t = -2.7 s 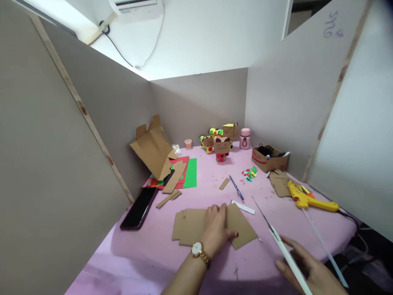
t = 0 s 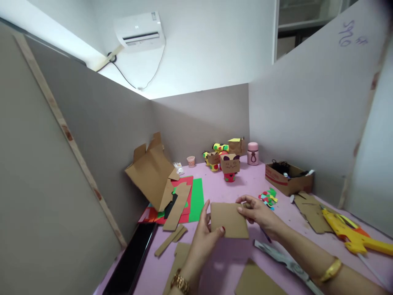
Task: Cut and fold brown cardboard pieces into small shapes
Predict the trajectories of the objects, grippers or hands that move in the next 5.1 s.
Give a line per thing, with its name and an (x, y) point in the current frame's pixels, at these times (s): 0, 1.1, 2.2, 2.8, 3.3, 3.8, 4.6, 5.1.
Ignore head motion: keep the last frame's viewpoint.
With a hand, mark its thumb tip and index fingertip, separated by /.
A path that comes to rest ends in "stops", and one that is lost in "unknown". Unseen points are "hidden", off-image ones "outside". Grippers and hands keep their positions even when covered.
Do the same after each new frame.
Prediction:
cardboard piece with green printed side: (228, 220) (230, 217) (229, 249) (223, 243) (229, 253) (227, 256) outside (222, 291)
small brown cardboard piece with white back: hidden (226, 234) (237, 282) (230, 270) (225, 278) outside outside outside
cardboard piece with round logo: (179, 264) (179, 264) (179, 264) (179, 264) (179, 264) (179, 264) (192, 270) (180, 274)
left hand: (224, 226)/(208, 202) (217, 210)/(219, 211) (213, 268)/(218, 271) (212, 262)/(208, 242) (214, 282)/(222, 274) unknown
right hand: (236, 208)/(236, 206) (240, 234)/(230, 208) (234, 240)/(241, 264) (230, 238)/(217, 241) (235, 241)/(220, 242) (237, 246)/(227, 255) outside outside

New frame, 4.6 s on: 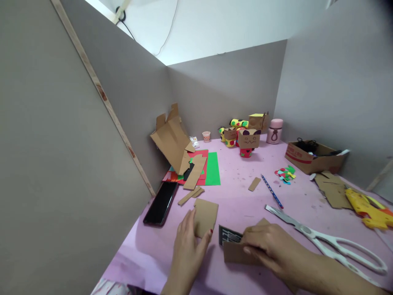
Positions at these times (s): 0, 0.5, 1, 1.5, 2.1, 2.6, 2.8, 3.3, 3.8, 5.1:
cardboard piece with green printed side: (232, 236) (236, 228) (229, 222) (227, 224) (239, 229) (241, 229) (242, 232) (244, 232) (244, 231) (241, 224)
small brown cardboard piece with white back: (241, 253) (245, 246) (234, 244) (236, 243) (244, 244) (246, 245) (248, 247) (250, 253) (249, 251) (249, 250)
cardboard piece with round logo: (205, 218) (195, 219) (216, 217) (216, 210) (212, 211) (213, 209) (215, 212) (219, 211) (218, 211) (217, 220)
larger cardboard piece with flower drawing: (264, 224) (264, 224) (264, 224) (264, 224) (273, 241) (264, 238) (262, 239) (262, 239) (265, 236) (260, 222)
left hand: (209, 232)/(198, 212) (188, 216)/(199, 218) (216, 229)/(222, 228) (226, 226)/(225, 210) (226, 225)/(220, 206) (228, 227)/(219, 205) (230, 231)/(219, 207) (231, 240)/(223, 208) (230, 241)/(224, 209) (234, 235)/(215, 212)
right hand: (246, 249)/(248, 261) (251, 240)/(251, 255) (240, 241)/(238, 248) (240, 241)/(232, 242) (281, 270)/(270, 229) (268, 233)/(256, 226) (266, 233)/(253, 220) (263, 230)/(245, 218) (263, 229)/(245, 227) (272, 233)/(261, 214)

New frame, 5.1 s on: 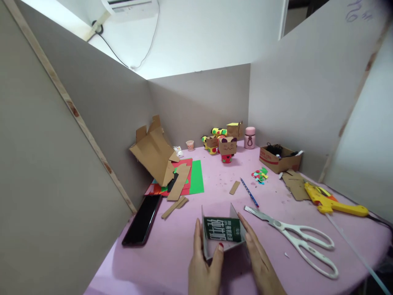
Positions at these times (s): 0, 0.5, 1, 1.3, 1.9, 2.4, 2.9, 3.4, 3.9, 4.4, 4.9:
cardboard piece with green printed side: (222, 229) (230, 218) (221, 218) (220, 211) (226, 207) (226, 217) (225, 218) (228, 217) stops
small brown cardboard piece with white back: (230, 254) (230, 251) (229, 241) (230, 241) (230, 242) (230, 240) (235, 245) (240, 248) (243, 244) (237, 240) (237, 241)
cardboard piece with round logo: (204, 230) (212, 230) (210, 224) (210, 222) (211, 218) (208, 221) (201, 208) (205, 207) stops
larger cardboard piece with flower drawing: (238, 225) (240, 228) (233, 219) (233, 216) (233, 210) (233, 205) (230, 206) (244, 216) (248, 227) (245, 224) (246, 224)
left hand: (215, 242)/(198, 222) (213, 241)/(204, 225) (210, 232)/(204, 220) (210, 229)/(204, 218) (211, 233)/(209, 215) (211, 233)/(205, 216) (213, 241)/(212, 208) (222, 240)/(216, 206) (234, 234)/(215, 205) (236, 240)/(218, 205) (242, 265)/(221, 207)
right hand: (247, 233)/(240, 217) (244, 228)/(235, 213) (241, 224)/(235, 211) (221, 226)/(219, 213) (239, 210)/(230, 210) (235, 209)/(231, 214) (233, 213)/(226, 215) (252, 217)/(246, 203) (257, 250)/(249, 227) (252, 252)/(240, 221) (253, 250)/(240, 218)

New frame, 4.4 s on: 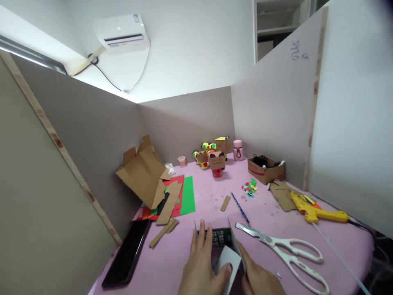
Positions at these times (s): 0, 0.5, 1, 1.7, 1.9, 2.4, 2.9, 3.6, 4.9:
cardboard piece with green printed side: (220, 238) (216, 240) (214, 239) (214, 239) (217, 237) (219, 238) (218, 239) (205, 245) (213, 243)
small brown cardboard piece with white back: (228, 267) (227, 268) (226, 276) (224, 262) (226, 263) (233, 267) (235, 265) (227, 265) (224, 261)
cardboard piece with round logo: (195, 227) (194, 229) (192, 229) (192, 228) (192, 227) (194, 227) (194, 228) (187, 233) (199, 258)
larger cardboard piece with flower drawing: (237, 246) (236, 247) (233, 241) (230, 236) (230, 235) (235, 243) (236, 243) (231, 238) (234, 239)
left hand: (226, 266)/(208, 227) outside/(211, 229) (229, 272)/(209, 230) (212, 247)/(208, 228) (211, 252)/(207, 228) (214, 265)/(211, 230) (220, 268)/(211, 229) (214, 253)/(213, 230) (205, 241)/(214, 241)
right hand: (247, 279)/(233, 243) (246, 276)/(232, 240) (242, 265)/(233, 269) (241, 259)/(234, 263) (241, 262)/(228, 256) (243, 270)/(227, 239) (241, 271)/(230, 239) (242, 264)/(232, 266) (243, 260)/(240, 269)

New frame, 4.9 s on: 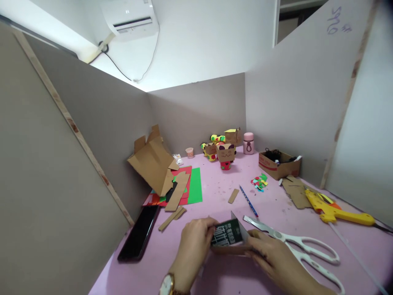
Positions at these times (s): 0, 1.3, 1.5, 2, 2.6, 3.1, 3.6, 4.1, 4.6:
cardboard piece with green printed side: (226, 234) (222, 262) stops
small brown cardboard piece with white back: (231, 249) (219, 242) (218, 239) (213, 233) (243, 270) (242, 278) (181, 250) (239, 282) (236, 255)
cardboard piece with round logo: (209, 246) (194, 266) stops
larger cardboard piece with flower drawing: (242, 230) (256, 238) (259, 241) (264, 253) (272, 254) (264, 254) (246, 277) (245, 244) (257, 271)
left hand: (212, 229)/(221, 230) (211, 232)/(220, 230) (213, 230)/(219, 226) (199, 226)/(200, 219) (225, 258)/(223, 264) (225, 258)/(219, 265) (176, 251)/(178, 242) (218, 275)/(214, 259) (230, 265)/(230, 249)
right hand: (251, 251)/(246, 258) (261, 233)/(259, 228) (266, 235)/(263, 228) (276, 243)/(269, 228) (275, 263)/(274, 280) (278, 259)/(282, 285) (274, 262)/(277, 286) (254, 275)/(243, 260) (257, 229)/(249, 223)

